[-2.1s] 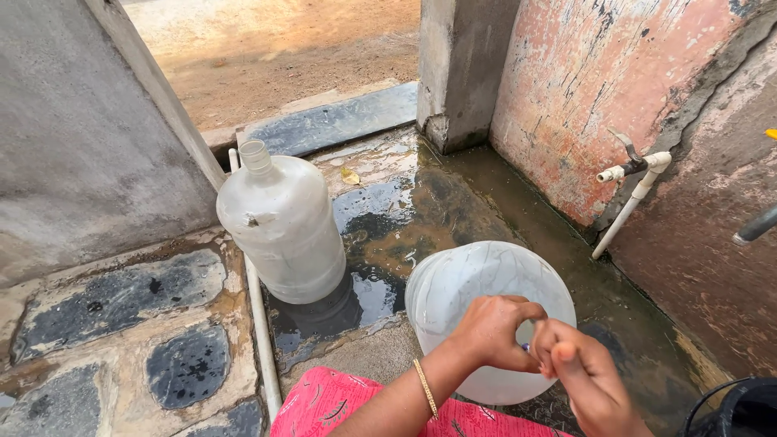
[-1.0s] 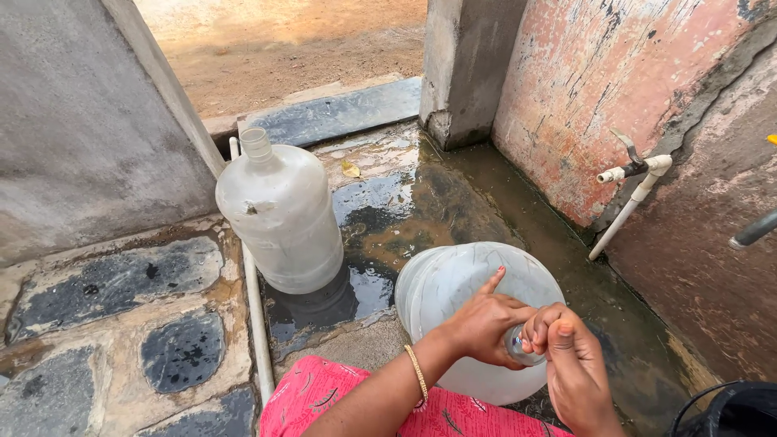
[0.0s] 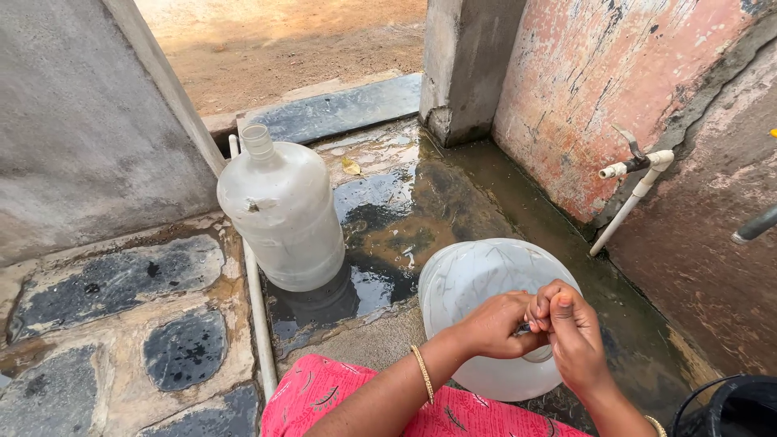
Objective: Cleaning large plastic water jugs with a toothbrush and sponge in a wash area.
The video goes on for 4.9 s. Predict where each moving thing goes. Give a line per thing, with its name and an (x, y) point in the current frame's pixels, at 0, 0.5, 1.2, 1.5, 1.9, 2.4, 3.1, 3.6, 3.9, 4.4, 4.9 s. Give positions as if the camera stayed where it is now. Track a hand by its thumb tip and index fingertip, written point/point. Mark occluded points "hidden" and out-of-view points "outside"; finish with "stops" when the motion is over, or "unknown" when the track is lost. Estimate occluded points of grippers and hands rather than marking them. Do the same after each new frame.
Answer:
large translucent plastic water jug: (497, 314) (491, 306) (486, 302) (486, 305) (472, 309) (491, 300) (490, 306) (484, 302) (484, 303) (481, 299) (469, 301)
purple and light blue toothbrush: (527, 334) (528, 331) (541, 331) (534, 321) hidden hidden hidden (512, 325) (517, 325) (521, 315) hidden
left hand: (541, 341)/(538, 329) (537, 352)/(541, 309) (539, 349)/(546, 307) (542, 350)/(546, 309) (525, 363)/(552, 294) (548, 325)/(543, 287) (534, 348)/(537, 310) (526, 346)/(542, 312) (529, 341)/(538, 304) (534, 336)/(538, 298) (511, 338)/(535, 291)
right hand: (563, 295)/(543, 317) (573, 314)/(551, 334) (596, 313)/(568, 337) (584, 297)/(560, 313) (567, 307)/(542, 322) (555, 311)/(533, 323) (561, 318)/(540, 341) (558, 339)/(534, 356) (558, 332)/(535, 352) (591, 312)/(557, 325) (560, 286)/(537, 305)

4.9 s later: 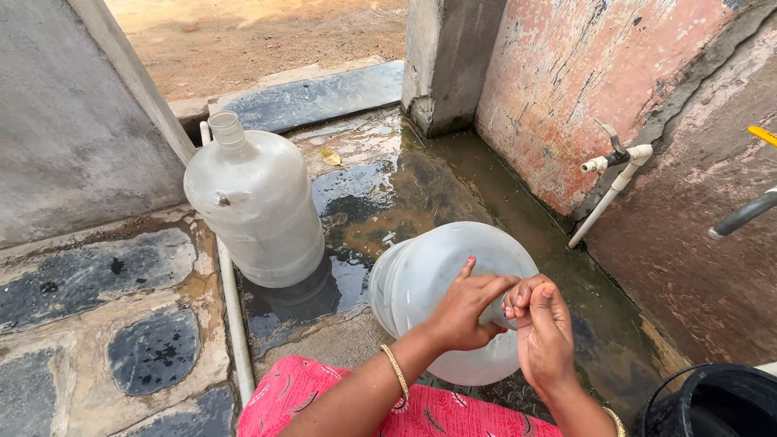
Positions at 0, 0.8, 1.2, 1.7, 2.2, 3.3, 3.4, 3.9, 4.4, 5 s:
large translucent plastic water jug: (455, 300) (464, 301) (453, 295) (447, 303) (478, 303) (464, 309) (464, 307) (456, 309) (443, 305) (485, 304)
purple and light blue toothbrush: hidden hidden (512, 318) hidden hidden (520, 329) (528, 327) (518, 328) hidden hidden
left hand: (498, 336)/(522, 290) (523, 347)/(522, 311) (523, 328)/(520, 288) (514, 347)/(526, 301) (533, 336)/(537, 294) (541, 340)/(532, 305) (541, 339)/(530, 308) (515, 333)/(504, 252) (520, 338)/(521, 302) (530, 346)/(540, 288)
right hand: (548, 285)/(525, 305) (539, 312)/(516, 337) (578, 316)/(544, 337) (538, 293)/(518, 315) (544, 298)/(526, 321) (583, 311)/(552, 331) (587, 305)/(557, 328) (561, 296)/(538, 315) (542, 298)/(523, 320) (553, 296)/(533, 322)

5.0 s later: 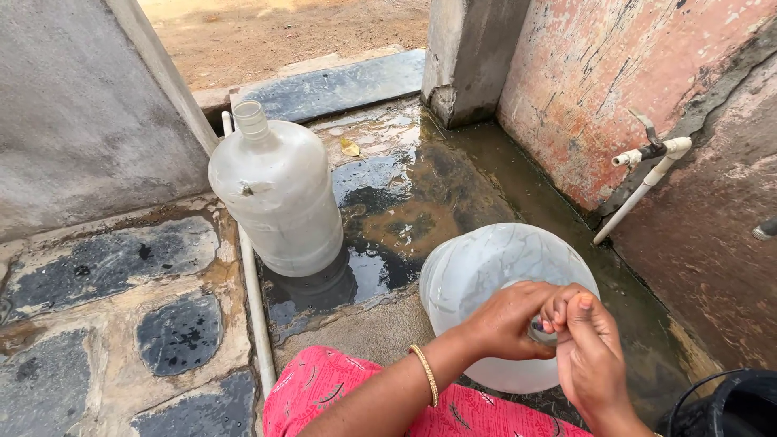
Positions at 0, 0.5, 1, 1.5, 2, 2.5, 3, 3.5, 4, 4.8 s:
large translucent plastic water jug: (507, 303) (490, 297) (497, 307) (470, 311) (487, 307) (483, 305) (463, 318) (504, 311) (494, 308) (470, 309)
purple and light blue toothbrush: hidden (544, 328) (549, 330) (554, 332) (562, 328) (551, 335) (541, 342) (542, 344) (543, 347) (544, 337)
left hand: (554, 348)/(567, 290) (559, 339)/(563, 294) (534, 359)/(555, 312) (552, 351)/(562, 306) (557, 351)/(566, 314) (564, 341)/(566, 279) (530, 380)/(554, 342) (553, 360)/(572, 294) (551, 360)/(547, 325) (540, 354)/(553, 314)
right hand: (582, 298)/(559, 324) (610, 317)/(577, 339) (583, 306)/(558, 334) (608, 313)/(580, 342) (660, 303)/(617, 335) (605, 309)/(575, 332) (594, 315)/(567, 338) (577, 319)/(554, 343) (596, 340)/(569, 367) (562, 308)/(544, 335)

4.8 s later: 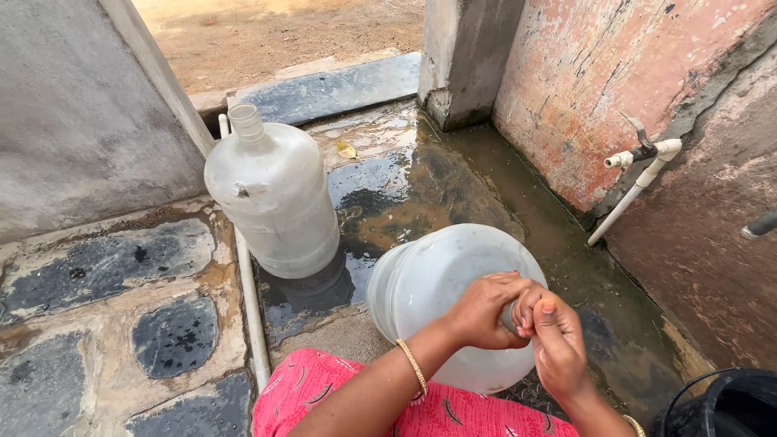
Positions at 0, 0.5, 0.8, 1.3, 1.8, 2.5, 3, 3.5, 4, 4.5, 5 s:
large translucent plastic water jug: (458, 303) (468, 304) (469, 308) (473, 304) (480, 302) (495, 310) (501, 299) (479, 298) (475, 300) (485, 299) (484, 306)
purple and light blue toothbrush: (525, 329) (526, 323) (530, 333) (551, 331) (557, 319) hidden hidden hidden (527, 326) (531, 334) (535, 341)
left hand: (525, 347)/(537, 308) (546, 331)/(537, 291) (549, 339)/(545, 297) (549, 343)/(548, 300) (556, 341)/(546, 296) (543, 356)/(550, 317) (530, 346)/(540, 296) (525, 333)/(549, 283) (528, 343)/(545, 304) (536, 348)/(534, 291) (523, 345)/(542, 290)
right hand: (544, 301)/(527, 327) (570, 299)/(550, 329) (589, 304)/(562, 332) (633, 305)/(592, 337) (648, 303)/(605, 322) (590, 304)/(565, 338) (543, 308)/(530, 330) (561, 297)/(535, 318) (581, 321)/(552, 343) (548, 314)/(527, 336) (553, 301)/(531, 325)

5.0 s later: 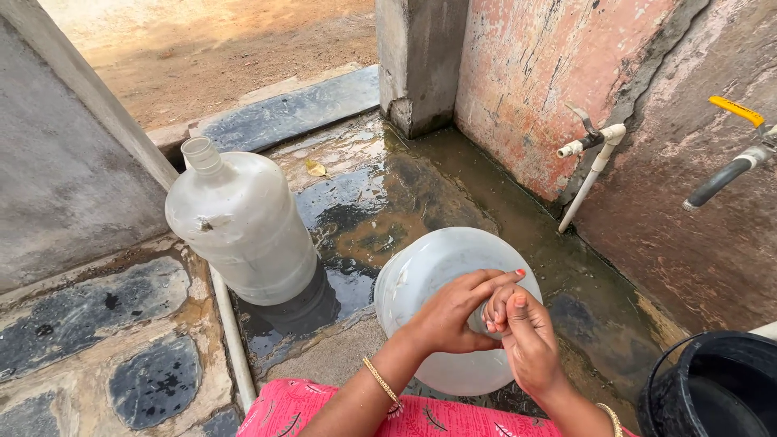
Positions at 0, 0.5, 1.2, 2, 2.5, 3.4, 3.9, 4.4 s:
large translucent plastic water jug: (458, 308) (469, 313) (477, 298) (469, 306) (467, 306) (469, 299) (476, 302) (481, 302)
purple and light blue toothbrush: (505, 337) (509, 345) hidden hidden (522, 340) hidden hidden hidden
left hand: (500, 342)/(511, 285) (522, 356)/(531, 314) (515, 345)/(516, 286) (515, 345)/(523, 299) (509, 346)/(519, 308) (504, 335)/(512, 288) (495, 334)/(511, 294) (510, 314)/(511, 271)
right hand: (521, 296)/(504, 321) (552, 332)/(531, 359) (510, 305)/(499, 326) (525, 304)/(510, 331) (585, 331)/(558, 361) (504, 319)/(504, 348) (505, 300)/(504, 327) (522, 282)/(511, 310)

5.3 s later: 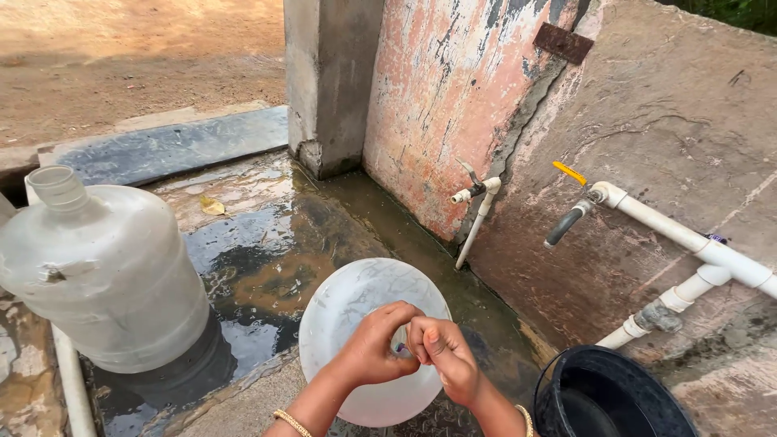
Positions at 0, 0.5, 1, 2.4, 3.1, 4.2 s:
large translucent plastic water jug: (375, 341) (392, 349) (398, 340) (370, 318) (371, 313) (351, 310)
purple and light blue toothbrush: (402, 348) (414, 347) (428, 346) outside outside hidden
blue scrub sponge: hidden hidden hidden outside outside (535, 340)
left hand: (417, 356)/(417, 322) (416, 375)/(427, 343) (405, 380)/(421, 346) (343, 336)/(353, 303) (351, 332)/(358, 304) (362, 288)/(356, 284)
right hand: (437, 325)/(431, 355) (425, 355)/(435, 380) (467, 367)/(469, 392) outside outside (543, 346)/(540, 319)

